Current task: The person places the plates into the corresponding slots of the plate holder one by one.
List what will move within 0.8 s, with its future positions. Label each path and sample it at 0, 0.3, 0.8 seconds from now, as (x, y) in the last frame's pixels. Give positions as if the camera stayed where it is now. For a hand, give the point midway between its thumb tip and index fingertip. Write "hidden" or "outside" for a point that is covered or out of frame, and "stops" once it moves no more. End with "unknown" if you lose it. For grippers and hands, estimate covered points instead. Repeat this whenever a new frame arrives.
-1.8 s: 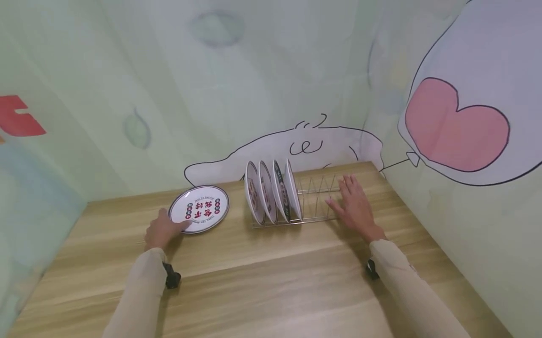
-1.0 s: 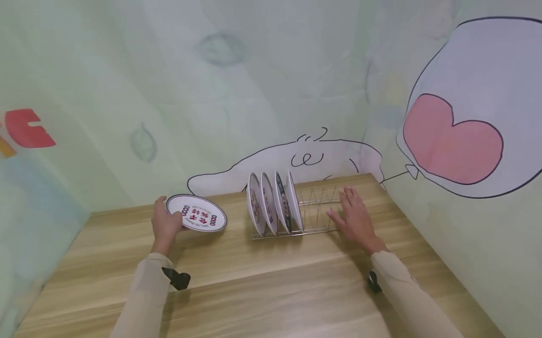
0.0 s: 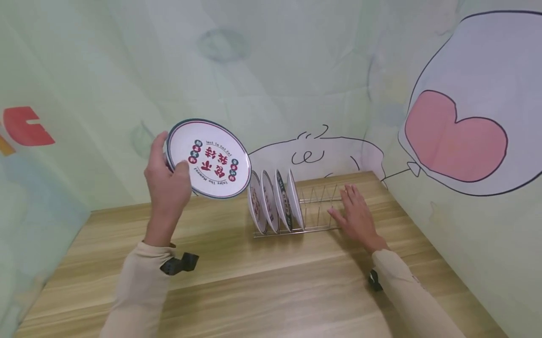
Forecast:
white plate with red Chinese characters: (209, 160) (221, 158) (221, 158)
left hand: (167, 147) (181, 145) (181, 145)

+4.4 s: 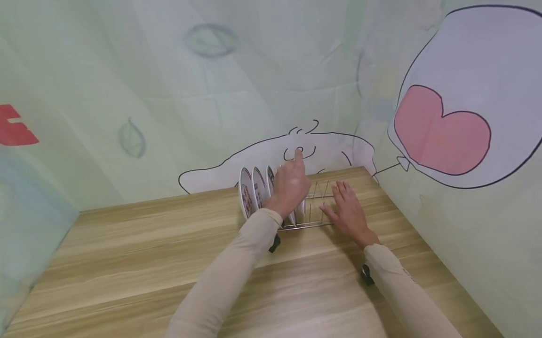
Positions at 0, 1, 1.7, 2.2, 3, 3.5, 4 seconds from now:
white plate with red Chinese characters: (302, 199) (305, 214) (307, 215) (307, 214) (299, 195) stops
left hand: (286, 163) (295, 173) (291, 174) (296, 170) (245, 174) (247, 183) (246, 183)

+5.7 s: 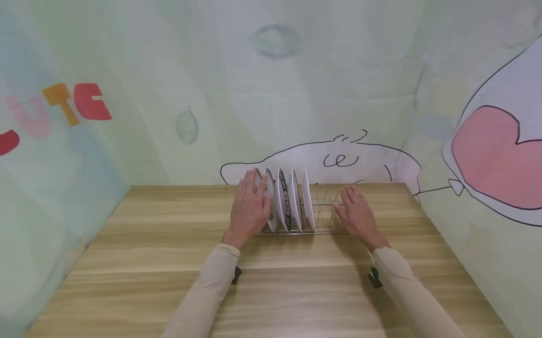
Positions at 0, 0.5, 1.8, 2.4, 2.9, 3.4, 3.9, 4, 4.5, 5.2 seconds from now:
white plate with red Chinese characters: (308, 200) (301, 200) (294, 200) (294, 200) (292, 201) (290, 202) (288, 203) stops
white plate with orange pattern: (296, 200) (288, 200) (281, 200) (281, 200) (279, 199) (276, 199) (271, 200) (269, 201) stops
metal wire plate rack: (302, 218) (294, 218) (289, 218) (289, 218) (289, 219) (288, 220) (286, 222) stops
left hand: (258, 183) (249, 183) (249, 183) (246, 183) (242, 179) (240, 176) (240, 174) (239, 174) (236, 171) (228, 170)
right hand: (327, 196) (320, 196) (311, 194) (311, 194) (311, 198) (309, 204) (308, 211) (307, 213) (308, 204) (304, 202)

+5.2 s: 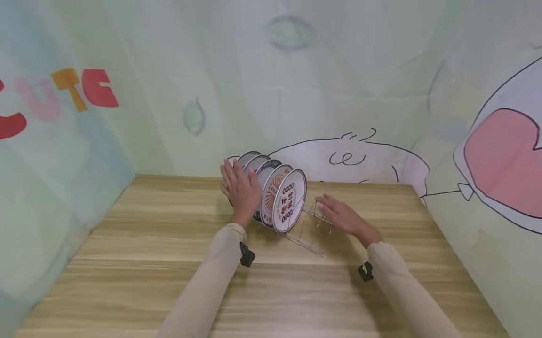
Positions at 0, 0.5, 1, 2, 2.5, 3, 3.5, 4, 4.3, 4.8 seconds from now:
white plate with red Chinese characters: (290, 201) (288, 203) (287, 206) (284, 212) (282, 215) stops
white plate with orange pattern: (270, 196) (267, 195) (269, 191) (274, 186) (279, 185) stops
metal wire plate rack: (289, 222) (288, 226) (288, 231) (286, 239) (284, 243) (281, 243) stops
right hand: (308, 200) (307, 208) (305, 215) (298, 230) (293, 237) (289, 242) (286, 245) (283, 245) (280, 251) (284, 247)

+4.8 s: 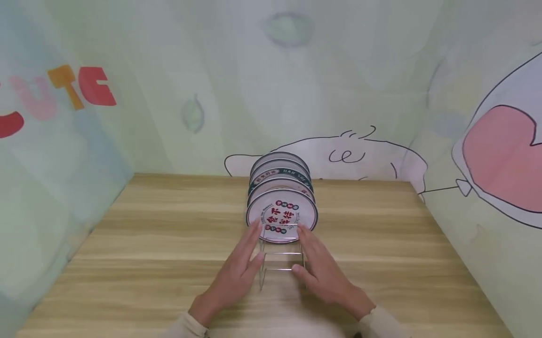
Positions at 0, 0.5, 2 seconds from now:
metal wire plate rack: (282, 243) (283, 244) (284, 231)
left hand: (250, 234) (248, 216) (256, 194)

